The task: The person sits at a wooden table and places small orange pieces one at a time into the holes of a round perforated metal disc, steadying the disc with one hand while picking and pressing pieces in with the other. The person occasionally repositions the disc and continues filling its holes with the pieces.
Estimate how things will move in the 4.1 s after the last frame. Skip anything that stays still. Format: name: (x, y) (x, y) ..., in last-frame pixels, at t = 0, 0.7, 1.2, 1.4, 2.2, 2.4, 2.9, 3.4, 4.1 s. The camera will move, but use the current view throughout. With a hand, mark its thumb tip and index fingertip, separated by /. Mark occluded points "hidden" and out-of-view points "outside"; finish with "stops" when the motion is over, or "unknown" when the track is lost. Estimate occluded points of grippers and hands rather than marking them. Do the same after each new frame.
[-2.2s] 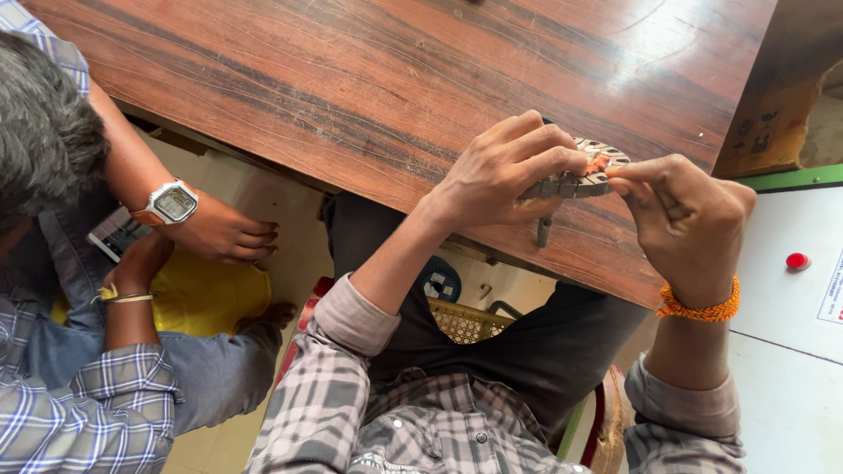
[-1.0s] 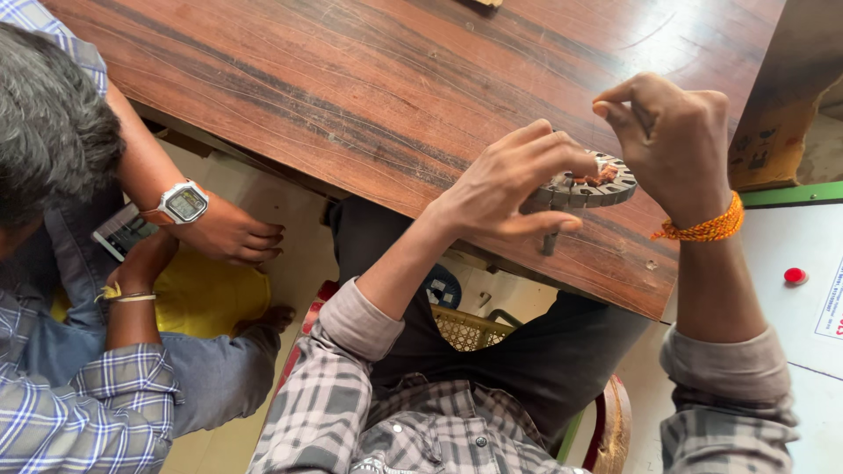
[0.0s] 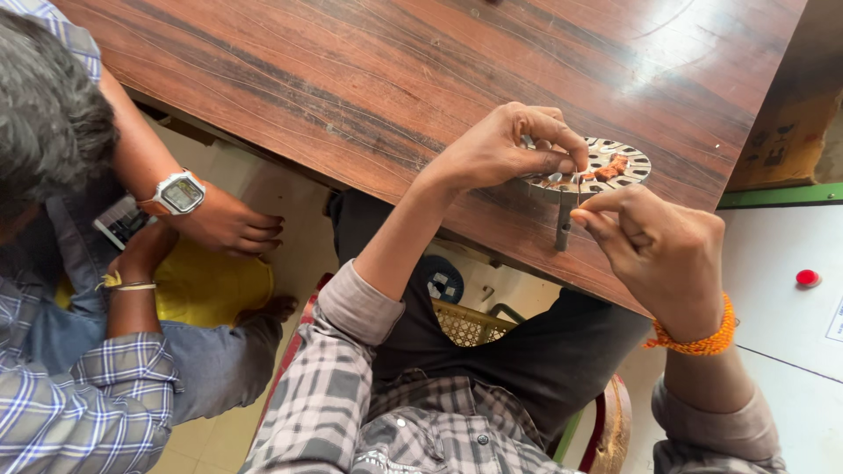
round slotted metal disc with shaft: (587, 169) (595, 173) (598, 176) (597, 170) (596, 172) (594, 169) (594, 166) (592, 163) (622, 136)
thin copper wire: (578, 192) hidden hidden hidden hidden hidden hidden (586, 176) hidden
left hand: (575, 176)/(583, 166) (582, 206)/(606, 167) (579, 200)/(603, 170) (576, 197)/(596, 164) (580, 200)/(598, 163) (583, 168)/(598, 134) (599, 148)/(610, 142) (579, 165)/(592, 152) (616, 167)/(655, 125)
right hand: (576, 210)/(592, 200) (625, 227)/(634, 228) (619, 197)/(632, 193) (619, 199)/(630, 195) (625, 134)/(633, 132) (608, 123)/(618, 118) (596, 111)/(611, 102) (598, 205)/(609, 198) (614, 210)/(615, 214)

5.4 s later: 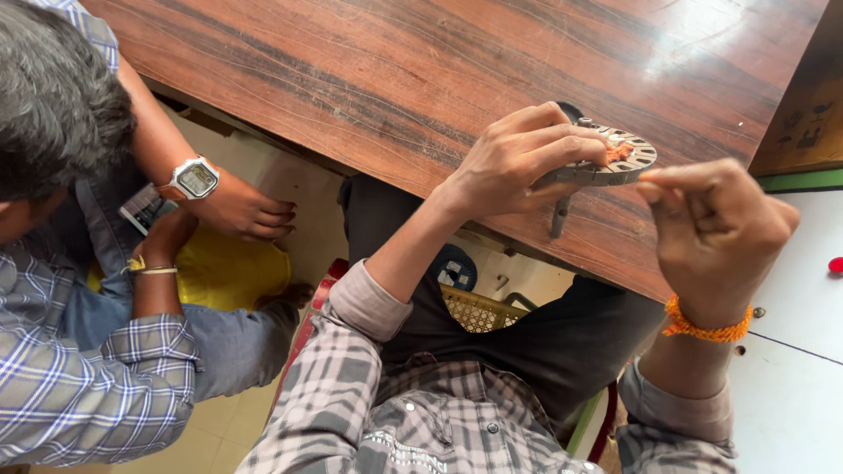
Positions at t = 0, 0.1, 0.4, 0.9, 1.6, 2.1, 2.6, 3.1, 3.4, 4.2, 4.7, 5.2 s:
round slotted metal disc with shaft: (599, 155) (600, 155) (594, 152) (588, 150) (576, 148) (591, 157) stops
left hand: (586, 185)/(605, 148) (586, 184)/(604, 148) (591, 201)/(599, 149) (570, 137)/(576, 129) (559, 192)/(572, 139) (573, 180)/(590, 145) (582, 183)/(592, 146) (554, 163)/(578, 131) (544, 153)/(575, 147) (563, 160)/(562, 115) (575, 186)/(592, 142) (577, 187)/(585, 147)
right hand: (648, 173)/(659, 174) (655, 161)/(666, 165) (636, 82)/(645, 85) (610, 120)/(627, 123) (546, 226)/(544, 221) (651, 210)/(656, 211) (629, 112)/(635, 115) (607, 163)/(621, 156) (574, 192)/(586, 199) (566, 205)/(567, 199) (598, 228)/(601, 228) (636, 186)/(645, 179)

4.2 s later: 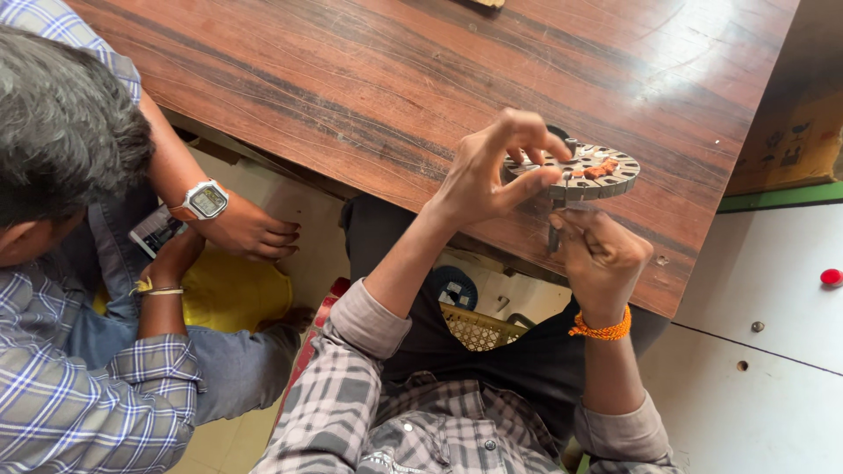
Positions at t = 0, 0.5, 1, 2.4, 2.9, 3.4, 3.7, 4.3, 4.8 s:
left hand: (558, 174)/(554, 134) (571, 200)/(583, 159) (572, 202)/(578, 163) (537, 189)/(571, 168) (574, 221)/(578, 152) (564, 197)/(574, 161) (559, 196)/(564, 162) (556, 220)/(581, 149) (516, 170)/(557, 140)
right hand: (563, 218)/(564, 213) (594, 240)/(598, 241) (627, 198)/(634, 191) (562, 207)/(572, 210) (572, 226)/(578, 232) (603, 201)/(612, 204) (598, 180)/(605, 181) (587, 111)/(601, 115) (565, 201)/(573, 199)

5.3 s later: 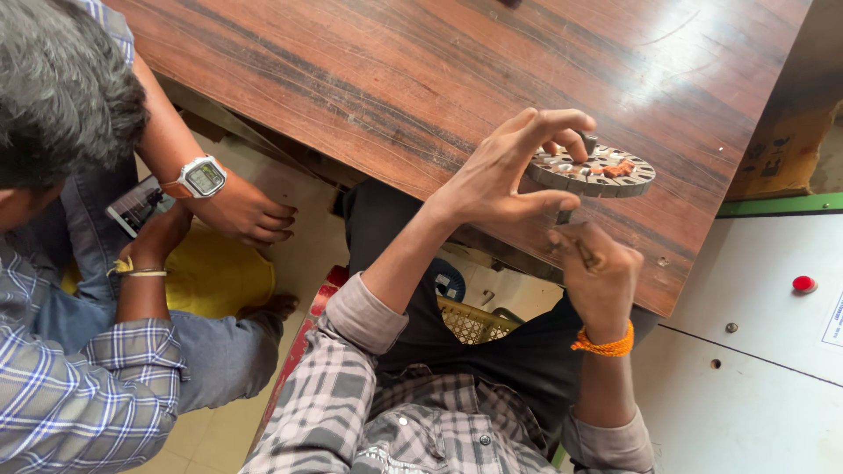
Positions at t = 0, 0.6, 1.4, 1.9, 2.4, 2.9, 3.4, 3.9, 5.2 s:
left hand: (577, 209)/(588, 127) (580, 190)/(608, 162) (581, 192)/(604, 154) (576, 193)/(595, 158) (579, 214)/(598, 140) (595, 151)/(593, 129) (565, 170)/(609, 101) (571, 158)/(584, 150) (573, 183)/(595, 150)
right hand: (558, 234)/(561, 232) (619, 251)/(622, 249) (652, 208)/(626, 175) (665, 220)/(632, 171) (656, 126)/(621, 88) (634, 126)/(602, 91) (622, 187)/(622, 163) (584, 221)/(576, 231) (651, 171)/(633, 139)

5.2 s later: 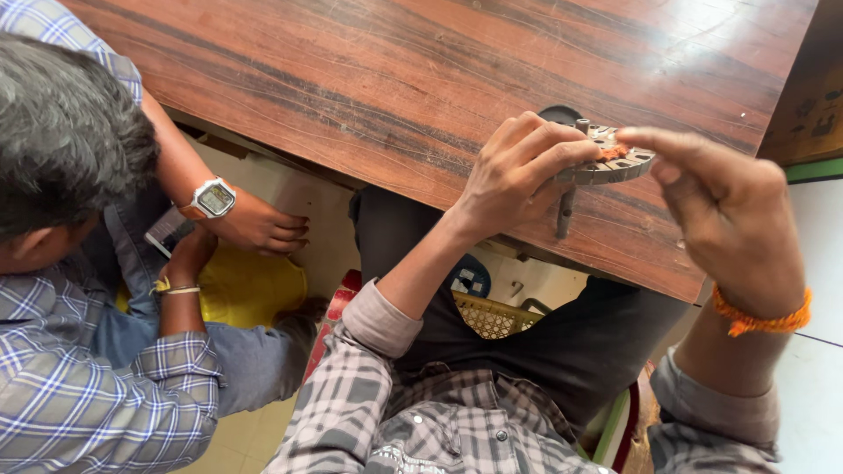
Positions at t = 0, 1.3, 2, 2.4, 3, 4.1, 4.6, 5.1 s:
round slotted metal disc with shaft: (597, 154) (597, 144) (597, 140) (592, 137) (602, 143) (596, 136) (589, 132) (580, 128)
left hand: (578, 179)/(595, 144) (599, 130)/(603, 107) (585, 137)/(594, 131) (589, 192)/(597, 117) (585, 169)/(595, 133) (603, 120)/(605, 54) (572, 113)/(580, 112) (568, 110)/(577, 108)
right hand: (655, 164)/(631, 131) (636, 83)/(611, 80) (604, 199)/(580, 186) (615, 223)/(600, 224) (648, 212)/(625, 202) (641, 77)/(597, 53) (675, 130)/(674, 113) (556, 209)/(554, 200)

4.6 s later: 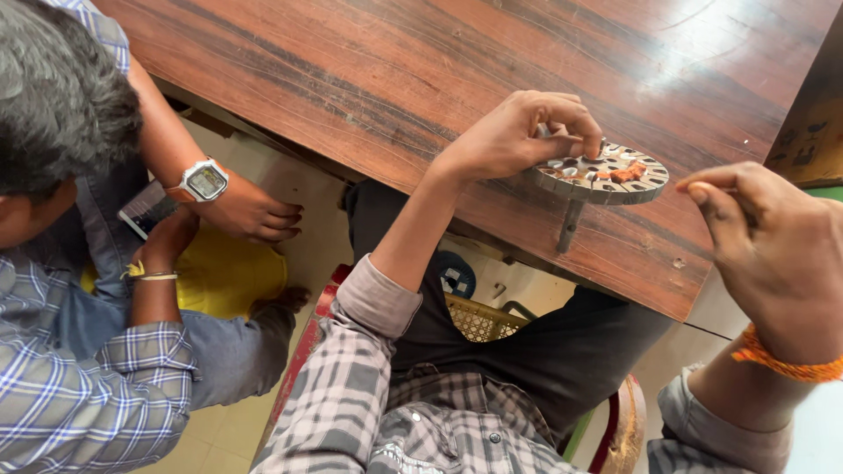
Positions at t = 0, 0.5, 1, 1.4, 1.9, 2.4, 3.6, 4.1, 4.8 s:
round slotted metal disc with shaft: (602, 172) (595, 168) (590, 171) (602, 181) (610, 162) (610, 148) (611, 150) (613, 138) (609, 138)
left hand: (588, 153)/(595, 152) (584, 150)/(593, 149) (544, 236)/(608, 169) (543, 235)/(594, 177) (584, 182)/(605, 153) (583, 169)/(605, 143) (591, 169)/(613, 138) (596, 128)/(610, 112) (603, 136)/(611, 123)
right hand: (691, 186)/(691, 169) (567, 247)/(565, 238) (552, 308)/(543, 291) (651, 266)/(643, 253) (572, 204)/(578, 186) (630, 197)/(621, 205) (651, 163)/(660, 164) (629, 85)/(636, 82) (638, 149)/(654, 140)

